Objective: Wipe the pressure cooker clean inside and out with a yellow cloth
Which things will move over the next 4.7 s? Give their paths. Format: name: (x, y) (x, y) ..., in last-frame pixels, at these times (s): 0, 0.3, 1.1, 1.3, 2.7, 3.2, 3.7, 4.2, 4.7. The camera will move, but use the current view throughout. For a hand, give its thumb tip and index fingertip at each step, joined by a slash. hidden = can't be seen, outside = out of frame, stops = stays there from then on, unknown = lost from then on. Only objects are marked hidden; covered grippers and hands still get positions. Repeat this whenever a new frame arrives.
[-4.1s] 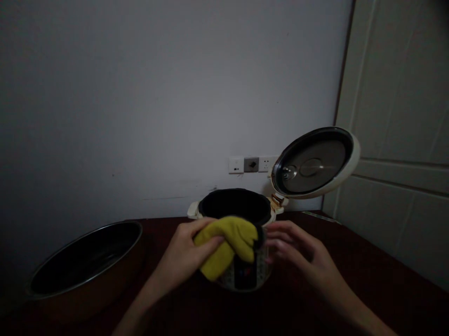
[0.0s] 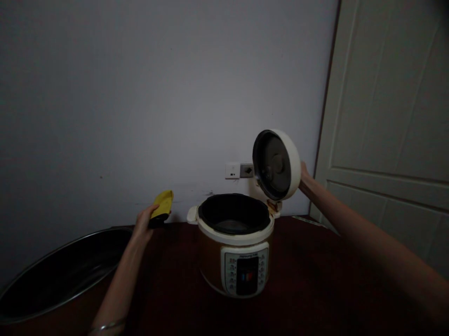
yellow cloth with dark trim: (161, 207) (161, 207) (157, 207) (157, 207) (156, 206) (177, 202) (213, 195) (281, 166) (235, 182)
hinged pressure cooker lid: (276, 165) (256, 172) (236, 203) (235, 205) (235, 212) (235, 212) (248, 210) stops
right hand: (286, 154)/(279, 155) (260, 154)/(259, 151) (229, 182)/(226, 176) (228, 184)/(225, 179) (225, 193)/(220, 186) (224, 195)/(220, 185) (225, 195)/(214, 181) (278, 160)/(276, 155) (238, 186)/(237, 188)

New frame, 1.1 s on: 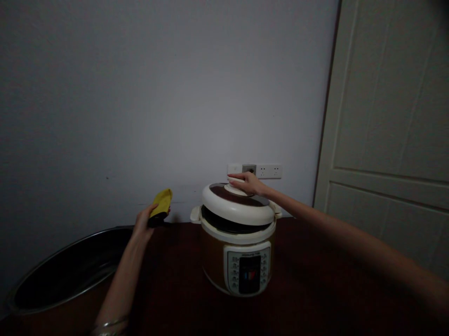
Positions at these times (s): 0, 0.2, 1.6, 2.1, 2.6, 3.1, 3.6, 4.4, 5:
yellow cloth with dark trim: (161, 206) (160, 206) (160, 205) (181, 201) (216, 194) (283, 167) (236, 182) (248, 183) (257, 190)
hinged pressure cooker lid: (238, 203) (237, 205) (237, 212) (237, 211) (250, 209) stops
right hand: (231, 182)/(228, 176) (230, 184)/(227, 179) (227, 193)/(222, 186) (226, 195)/(223, 186) (228, 194)/(217, 181) (279, 161)/(277, 156) (240, 187)/(239, 189) (252, 187)/(252, 194) (261, 195)/(253, 196)

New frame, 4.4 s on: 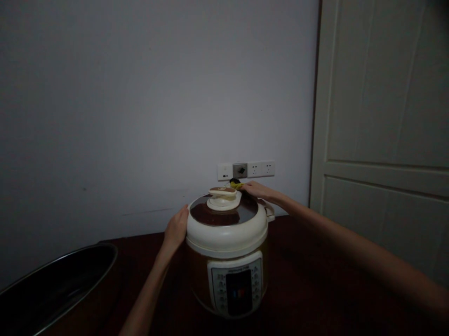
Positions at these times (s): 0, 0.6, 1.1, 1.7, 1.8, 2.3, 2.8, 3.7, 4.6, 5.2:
yellow cloth with dark trim: (237, 185) (246, 193) (261, 211) (208, 278) (210, 265) (239, 243) (208, 177) (216, 184) (204, 192) (197, 211)
right hand: (241, 189)/(241, 196) (251, 197)/(243, 199) (258, 226)/(252, 209) (199, 321)/(192, 269) (219, 291)/(200, 256) (246, 236)/(237, 211) (274, 198)/(271, 192) (264, 203)/(260, 199) stops

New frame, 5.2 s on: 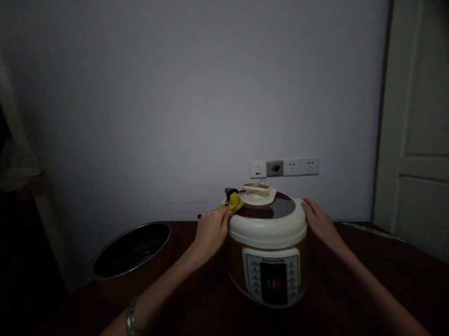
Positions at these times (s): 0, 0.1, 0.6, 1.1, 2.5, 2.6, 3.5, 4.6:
yellow cloth with dark trim: (232, 202) (234, 208) (295, 248) (274, 232) (258, 181) (258, 180) (271, 188) (285, 189)
left hand: (229, 213)/(232, 216) (231, 221)/(236, 220) (298, 268)/(305, 251) (257, 212)/(265, 209) (222, 198)/(227, 205) stops
right hand: (303, 204)/(299, 199) (303, 203)/(299, 198) (302, 202)/(301, 197) (276, 229)/(265, 210) (262, 183)/(264, 188) (262, 183)/(265, 188) (269, 194)/(272, 200) (290, 189)/(285, 191)

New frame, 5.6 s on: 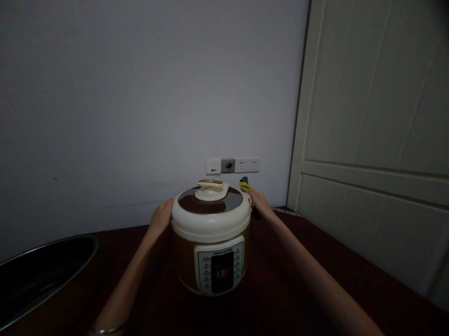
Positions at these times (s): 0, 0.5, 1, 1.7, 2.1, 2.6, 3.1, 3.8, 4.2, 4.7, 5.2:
yellow cloth with dark trim: (246, 188) (237, 186) (249, 190) (243, 189) (237, 192) (164, 239) (174, 185) (217, 176) (205, 178) (200, 179) (196, 190)
left hand: (175, 200)/(180, 207) (174, 200)/(180, 207) (173, 199)/(180, 205) (173, 200)/(180, 205) (174, 200)/(181, 206) (164, 190)/(164, 186) (170, 177)/(160, 171) (221, 179)/(218, 181) (204, 182)/(205, 185) (196, 187)/(198, 188) (200, 197)/(203, 196)
right hand: (248, 188)/(241, 188) (241, 185)/(234, 188) (255, 198)/(251, 190) (248, 188)/(241, 191) (246, 199)/(238, 193) (174, 252)/(160, 236) (231, 191)/(222, 184) (246, 191)/(241, 192) stops

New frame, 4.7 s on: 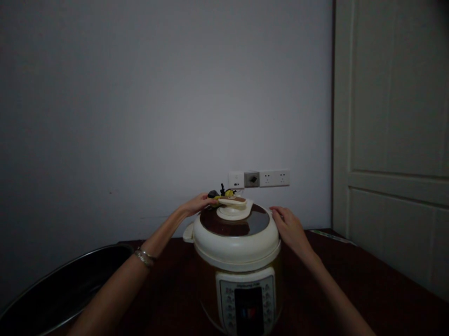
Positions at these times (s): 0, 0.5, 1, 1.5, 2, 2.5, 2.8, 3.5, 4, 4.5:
yellow cloth with dark trim: (222, 195) (218, 208) (230, 209) (262, 220) (272, 192) (248, 208) (247, 198) (241, 202) (236, 204) (235, 204)
left hand: (218, 203)/(220, 204) (222, 216)/(225, 214) (250, 230)/(247, 225) (261, 216)/(261, 211) (188, 208)/(191, 203) (195, 213)/(199, 210) (195, 214)/(201, 210) (198, 217)/(199, 212) stops
right hand: (274, 211)/(268, 210) (275, 212)/(268, 211) (274, 213)/(267, 212) (272, 216)/(258, 203) (269, 195)/(271, 195) (258, 217)/(248, 221) (254, 206)/(239, 207) (224, 203)/(220, 205) (219, 213)/(217, 206) (219, 196)/(223, 204)

